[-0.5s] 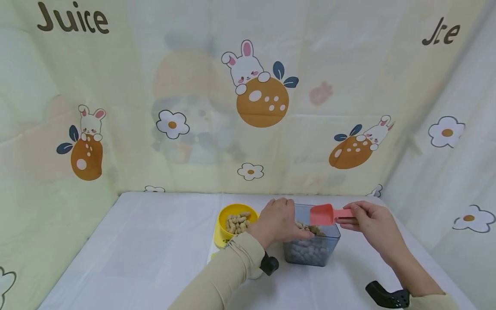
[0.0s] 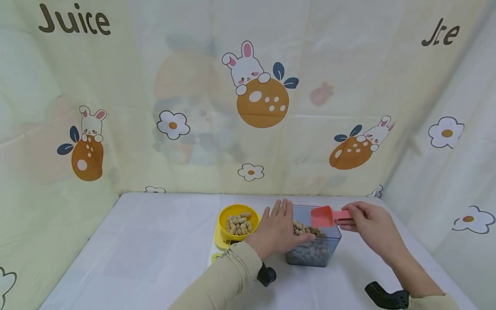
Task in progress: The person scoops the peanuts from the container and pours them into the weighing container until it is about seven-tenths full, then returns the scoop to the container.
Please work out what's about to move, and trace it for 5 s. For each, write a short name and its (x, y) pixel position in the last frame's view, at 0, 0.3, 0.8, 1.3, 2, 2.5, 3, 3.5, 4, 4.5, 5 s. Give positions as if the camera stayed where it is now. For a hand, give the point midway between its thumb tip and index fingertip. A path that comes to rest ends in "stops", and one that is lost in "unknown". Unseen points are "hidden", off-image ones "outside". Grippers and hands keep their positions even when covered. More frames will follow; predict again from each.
pink plastic scoop: (327, 216) (327, 216) (323, 223) (318, 226) (316, 227) stops
right hand: (348, 206) (344, 208) (335, 216) (331, 218) (331, 218) (329, 219) (329, 218) (325, 217) (330, 216) (326, 216) (324, 216)

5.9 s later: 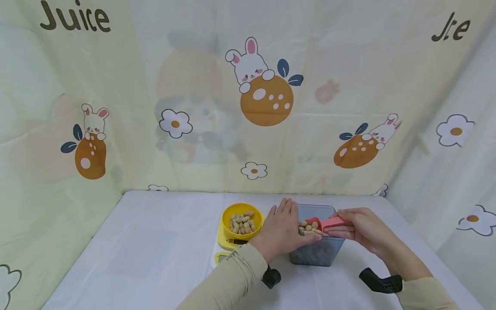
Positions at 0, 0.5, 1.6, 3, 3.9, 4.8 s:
pink plastic scoop: (319, 225) (322, 224) (324, 220) (322, 211) (297, 207) (270, 210)
scoopful of peanuts: (309, 227) (310, 225) (312, 220) (310, 211) (286, 206) (258, 209)
right hand: (336, 213) (343, 211) (353, 211) (354, 204) (330, 199) (299, 199)

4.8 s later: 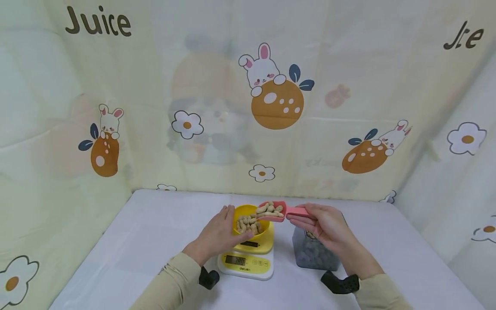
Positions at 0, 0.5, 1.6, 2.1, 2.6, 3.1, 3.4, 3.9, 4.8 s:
pink plastic scoop: (278, 212) (269, 213) (270, 208) (277, 208) (299, 204) (324, 205) (334, 211) (339, 223) (336, 228)
scoopful of peanuts: (269, 210) (260, 214) (250, 222) stops
left hand: (251, 217) (251, 218) (251, 218) (252, 218) (264, 211) (295, 214) (314, 218) (319, 221) unknown
right hand: (307, 202) (295, 203) (290, 201) (299, 200) (328, 197) (356, 201) (366, 205) (368, 214) (358, 216)

